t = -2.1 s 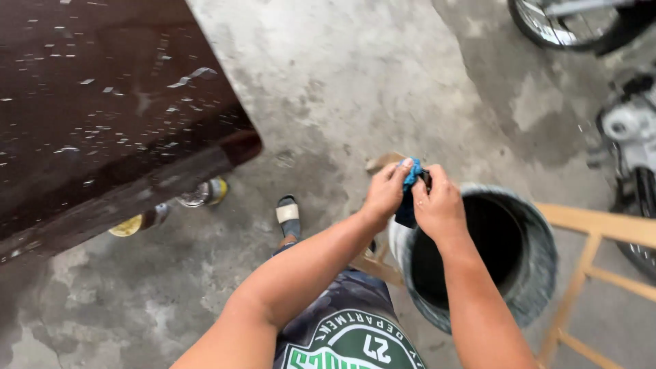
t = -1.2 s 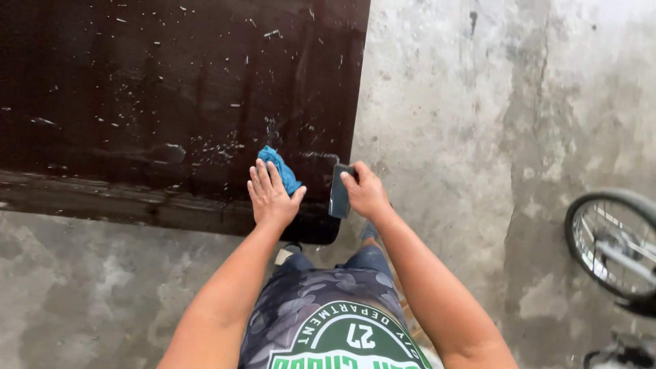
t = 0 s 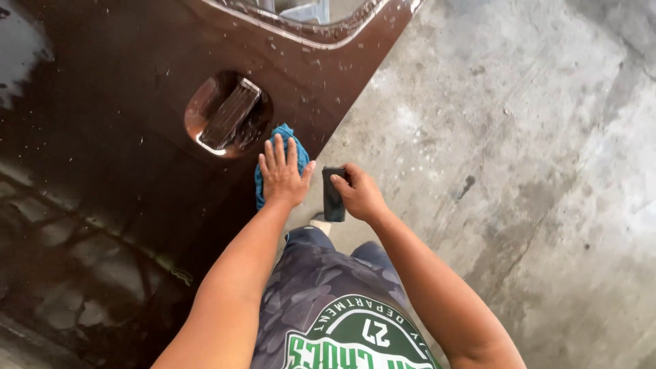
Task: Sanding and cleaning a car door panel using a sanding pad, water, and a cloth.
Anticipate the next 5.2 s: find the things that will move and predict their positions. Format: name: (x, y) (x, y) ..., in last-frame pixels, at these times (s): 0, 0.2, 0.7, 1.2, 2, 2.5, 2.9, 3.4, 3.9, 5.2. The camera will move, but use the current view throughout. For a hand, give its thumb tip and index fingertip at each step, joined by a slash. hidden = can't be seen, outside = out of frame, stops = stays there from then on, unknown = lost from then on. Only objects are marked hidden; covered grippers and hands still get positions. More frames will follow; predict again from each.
blue cloth: (281, 164) (305, 132) (328, 84) (257, 23) (305, 41) (177, 17) (247, 29) (194, 30) (189, 25) (189, 31)
dark sanding pad: (334, 194) (364, 136) (391, 47) (331, 19) (323, 15) (321, 14) (301, 13) (257, 1) (261, 2) outside
left hand: (313, 163)/(287, 137) (330, 129)/(313, 103) (349, 70)/(323, 52) (278, 3)/outside (325, 19)/(299, 17) outside (266, 12)/(238, 10) (209, 9)/(176, 14) (210, 8)/(175, 1) (207, 15)/(175, 8)
right hand: (333, 177)/(339, 177) (362, 118)/(365, 121) (382, 30)/(387, 32) (323, 13)/(325, 11) (314, 9)/(310, 6) (317, 10)/(308, 5) (293, 9)/(291, 3) outside outside outside

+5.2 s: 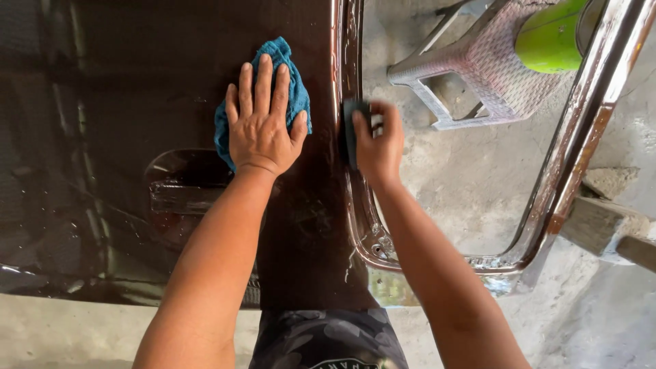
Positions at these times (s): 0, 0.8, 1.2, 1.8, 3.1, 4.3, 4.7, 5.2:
blue cloth: (263, 100) (265, 94) (264, 91) (251, 85) (255, 149) (256, 142) (263, 145) (263, 148)
dark sanding pad: (356, 132) (354, 71) (357, 135) (358, 156) (363, 198) (357, 164) (360, 191) (367, 223)
left hand: (302, 111)/(283, 64) (305, 106)/(283, 55) (305, 107)/(286, 57) (293, 101)/(267, 47) (293, 168)/(274, 122) (293, 164)/(273, 119) (297, 166)/(274, 122) (300, 168)/(274, 125)
right hand: (357, 115)/(369, 106) (356, 52)/(374, 40) (360, 121)/(362, 119) (360, 143)/(362, 138) (364, 181)/(368, 177) (362, 151)/(365, 146) (365, 180)/(368, 176) (370, 217)/(373, 210)

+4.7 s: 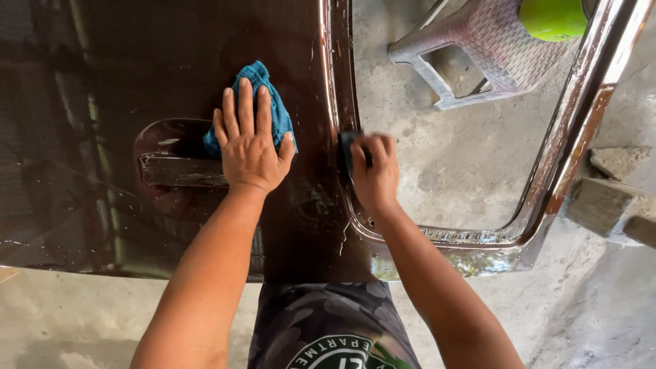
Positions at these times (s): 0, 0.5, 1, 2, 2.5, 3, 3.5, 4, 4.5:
dark sanding pad: (352, 158) (360, 191) (349, 133) (368, 215) (366, 212) (348, 123) (362, 207) (369, 223) (354, 162)
right hand: (356, 147)/(359, 142) (362, 184)/(365, 178) (351, 124)/(357, 115) (371, 212)/(376, 203) (365, 206)/(370, 198) (350, 123)/(354, 113) (366, 201)/(368, 193) (371, 219)/(375, 211) (353, 154)/(359, 146)

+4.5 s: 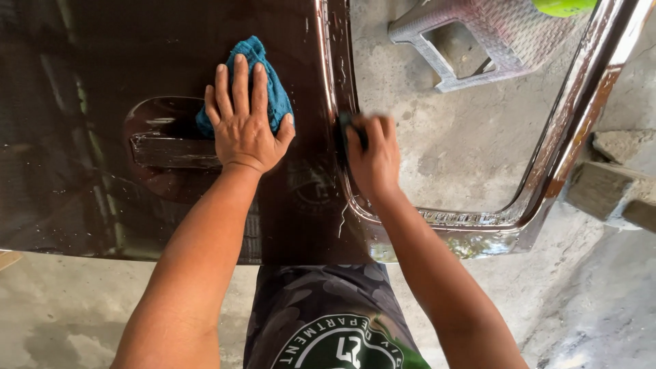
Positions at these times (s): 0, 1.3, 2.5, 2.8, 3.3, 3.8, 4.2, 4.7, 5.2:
blue cloth: (246, 89) (245, 90) (244, 89) (243, 92) (246, 90) (247, 89) (249, 89) (254, 99) (262, 127)
dark sanding pad: (351, 139) (346, 46) (360, 62) (352, 82) (343, 39) (368, 203) (357, 156) (366, 198) (379, 211)
left hand: (287, 112)/(256, 63) (289, 116)/(262, 67) (289, 115)/(262, 64) (287, 115)/(259, 65) (290, 118)/(263, 66) (289, 113)/(261, 64) (292, 111)/(262, 63) (292, 113)/(263, 64) (296, 151)/(275, 107)
right hand: (350, 131)/(356, 122) (346, 42)/(355, 29) (358, 51)/(366, 42) (352, 73)/(358, 61) (341, 28)/(349, 15) (370, 202)/(373, 194) (358, 154)/(363, 146) (368, 199)/(367, 190) (379, 209)/(378, 205)

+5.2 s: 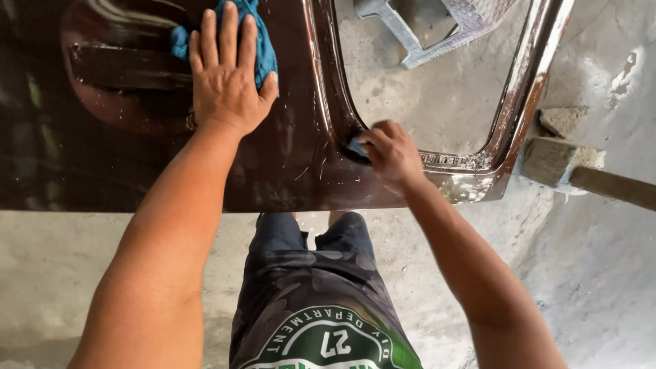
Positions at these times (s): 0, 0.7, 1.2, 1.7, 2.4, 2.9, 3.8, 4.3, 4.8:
blue cloth: (231, 39) (282, 112) (360, 150) (323, 142) (233, 24) outside outside outside outside
dark sanding pad: (360, 147) (353, 147) (439, 159) (444, 158) (358, 115) (331, 51) outside (326, 25) (328, 32)
left hand: (269, 72)/(244, 15) (320, 138)/(301, 94) (392, 169)/(378, 133) (351, 160)/(338, 124) (274, 63)/(253, 4) outside outside (232, 19)/outside outside
right hand: (360, 144)/(359, 140) (355, 149)/(352, 144) (441, 156)/(440, 149) (446, 160)/(448, 152) (354, 116)/(364, 104) (324, 42)/(339, 32) outside (321, 21)/(335, 7) (323, 21)/(336, 4)

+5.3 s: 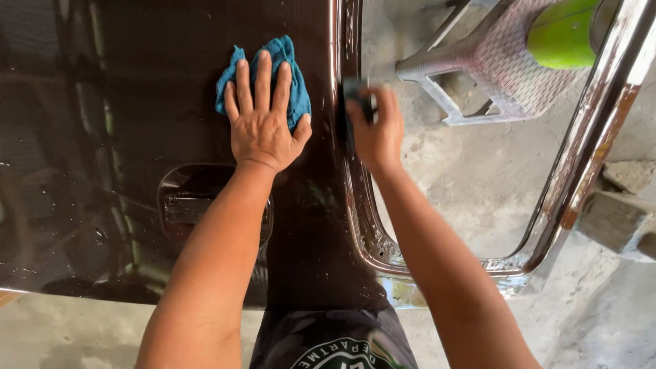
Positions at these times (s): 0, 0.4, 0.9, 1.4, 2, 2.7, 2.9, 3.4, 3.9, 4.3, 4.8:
blue cloth: (264, 82) (252, 89) (213, 148) (246, 144) (254, 143) stops
dark sanding pad: (356, 111) (357, 124) (354, 151) (353, 100) (353, 84) (353, 84) (360, 131) (353, 88) (365, 203) (356, 108) (357, 145)
left hand: (305, 113)/(285, 62) (293, 123)/(276, 71) (257, 164)/(217, 128) (284, 171)/(269, 128) (292, 168)/(268, 127) stops
right hand: (351, 103)/(364, 93) (351, 115)/(365, 107) (350, 146)/(363, 136) (346, 92)/(361, 83) (345, 73)/(362, 66) (348, 76)/(363, 67) (355, 123)/(368, 114) (348, 85)/(362, 76) (361, 197)/(371, 186) (353, 104)/(365, 94) (353, 142)/(363, 134)

